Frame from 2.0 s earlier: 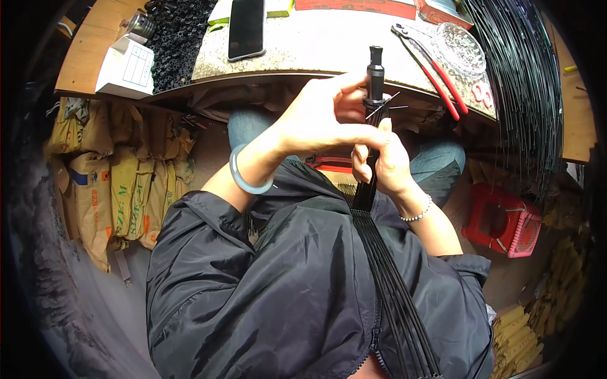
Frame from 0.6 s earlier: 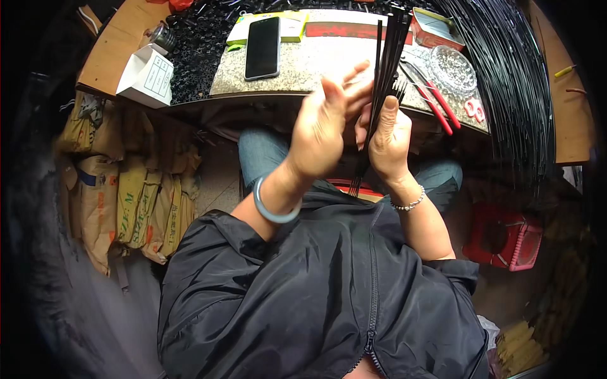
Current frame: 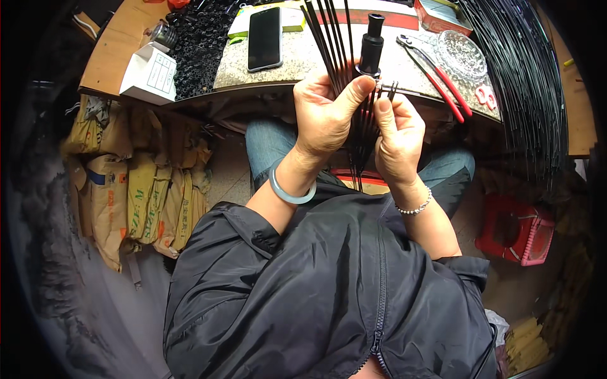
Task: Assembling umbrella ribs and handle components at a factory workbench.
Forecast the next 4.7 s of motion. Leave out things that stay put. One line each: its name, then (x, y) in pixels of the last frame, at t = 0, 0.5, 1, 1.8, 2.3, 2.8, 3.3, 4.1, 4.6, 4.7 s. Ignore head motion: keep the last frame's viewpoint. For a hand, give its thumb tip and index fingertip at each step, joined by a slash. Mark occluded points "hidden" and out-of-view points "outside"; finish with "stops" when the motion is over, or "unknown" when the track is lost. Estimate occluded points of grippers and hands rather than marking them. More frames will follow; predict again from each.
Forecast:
black umbrella rib bundle with plastic runner: (362, 104) (363, 103) (361, 102) (356, 101) (355, 100) (323, 82) (329, 85) (343, 87) (334, 88) (311, 83)
left hand: (366, 81)/(366, 67) (367, 80)/(368, 68) (370, 81)/(365, 65) (356, 93)/(359, 70) (346, 84)/(367, 72) (367, 74)/(373, 66) (366, 65)/(371, 57) (372, 85)/(383, 69) (363, 77)/(371, 60) (347, 71)/(357, 57)
right hand: (379, 103)/(370, 98) (374, 91)/(366, 87) (371, 93)/(366, 90) (369, 97)/(357, 89) (367, 93)/(355, 90) (331, 147)/(356, 94) (358, 99)/(368, 98) (363, 96)/(368, 87) (382, 98)/(381, 99) (407, 90)/(411, 92)

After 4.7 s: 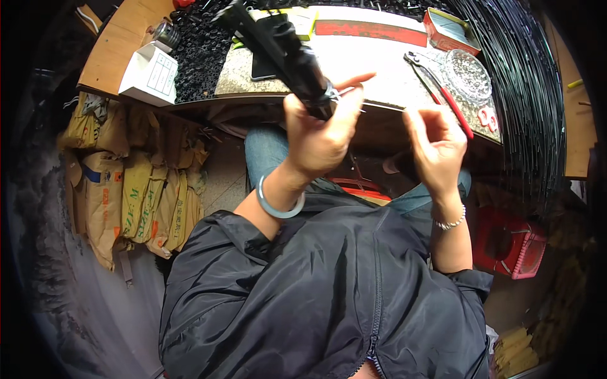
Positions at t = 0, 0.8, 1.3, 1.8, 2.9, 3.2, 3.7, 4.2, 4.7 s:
black umbrella rib bundle with plastic runner: (320, 102) (323, 91) (330, 105) (338, 114) (346, 107) (351, 110) (322, 94) (332, 97) (331, 114)
red-handled pincers: (437, 91) (424, 131) (406, 142) (406, 180) (431, 140) (468, 95) (436, 119) (432, 129) (410, 182)
left hand: (357, 93)/(369, 79) (349, 80)/(360, 91) (359, 95)/(370, 82) (370, 117)/(384, 90) (375, 103)/(388, 89) (391, 95)/(394, 82) (356, 74)/(366, 65) (364, 85)/(379, 76) (372, 103)/(382, 104)
right hand: (414, 113)/(418, 115) (441, 165)/(450, 139) (432, 185)/(444, 185) (419, 260)/(399, 223) (446, 168)/(457, 159) (405, 145)/(420, 113) (442, 150)/(446, 131) (447, 160)/(462, 153) (425, 238)/(415, 210)

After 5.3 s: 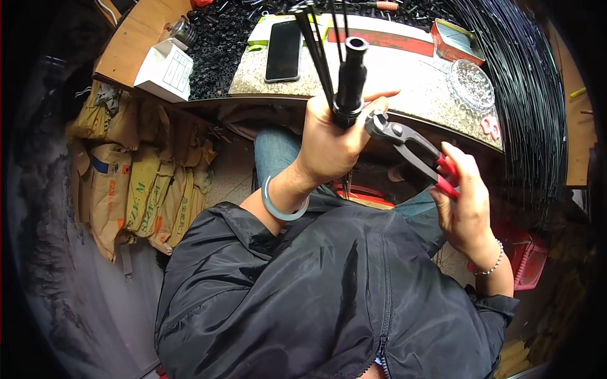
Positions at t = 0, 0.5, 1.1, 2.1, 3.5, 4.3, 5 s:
black umbrella rib bundle with plastic runner: (344, 114) (345, 115) (353, 123) (359, 122) (375, 120) (371, 121) (369, 121)
red-handled pincers: (422, 156) (414, 156) (410, 186) (417, 168) (397, 195) (405, 215) (399, 213)
left hand: (383, 106)/(393, 94) (380, 106)/(390, 101) (393, 120)/(399, 127) (387, 122)/(400, 112) (408, 128)/(415, 121) (415, 132)/(414, 105) (407, 126)/(412, 105)
right hand: (427, 190)/(442, 153) (419, 201)/(430, 186) (421, 251)/(420, 224) (420, 189)/(419, 204) (397, 128)/(410, 115) (380, 130)/(398, 120) (379, 129)/(394, 118)

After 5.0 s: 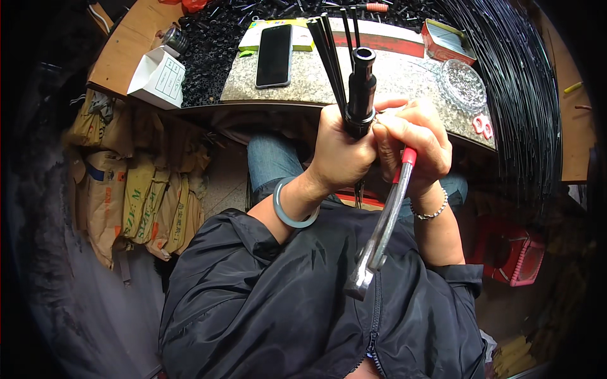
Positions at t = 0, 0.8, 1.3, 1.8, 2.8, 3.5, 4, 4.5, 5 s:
black umbrella rib bundle with plastic runner: (357, 127) (326, 99) (334, 109) (336, 111) (357, 174) (290, 124) (306, 119) (307, 121) (316, 119)
red-handled pincers: (387, 218) (402, 145) (410, 145) (414, 145) (387, 92) (400, 83) (377, 150) (380, 149) (387, 147)
left hand: (395, 130)/(400, 108) (359, 87)/(374, 79) (369, 98)/(377, 94) (372, 100)/(384, 92) (286, 129)/(316, 139) (321, 101)/(326, 84) (333, 108)/(339, 87) (334, 109)/(338, 87) (343, 106)/(350, 97)
right hand: (367, 135)/(381, 124) (421, 182)/(407, 154) (427, 173)/(433, 187) (426, 171)/(439, 175) (477, 223)/(452, 145) (425, 114)/(430, 116) (420, 185)/(422, 189) (426, 186)/(431, 189) (430, 184)/(439, 189)

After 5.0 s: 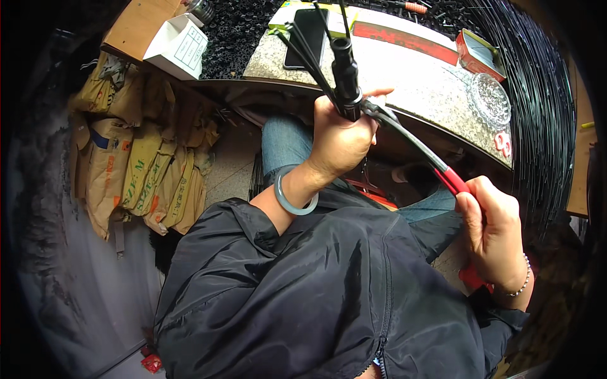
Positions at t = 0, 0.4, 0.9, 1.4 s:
black umbrella rib bundle with plastic runner: (349, 110) (304, 96) (390, 177) (447, 180)
red-handled pincers: (425, 152) (435, 93) (423, 90) (423, 90)
left hand: (379, 101)/(387, 93) (340, 80)/(353, 60) (274, 115)/(305, 120) (297, 99)/(292, 90)
right hand: (458, 195)/(465, 201) (452, 128)/(461, 128) (421, 259)/(442, 179) (477, 173)/(455, 163)

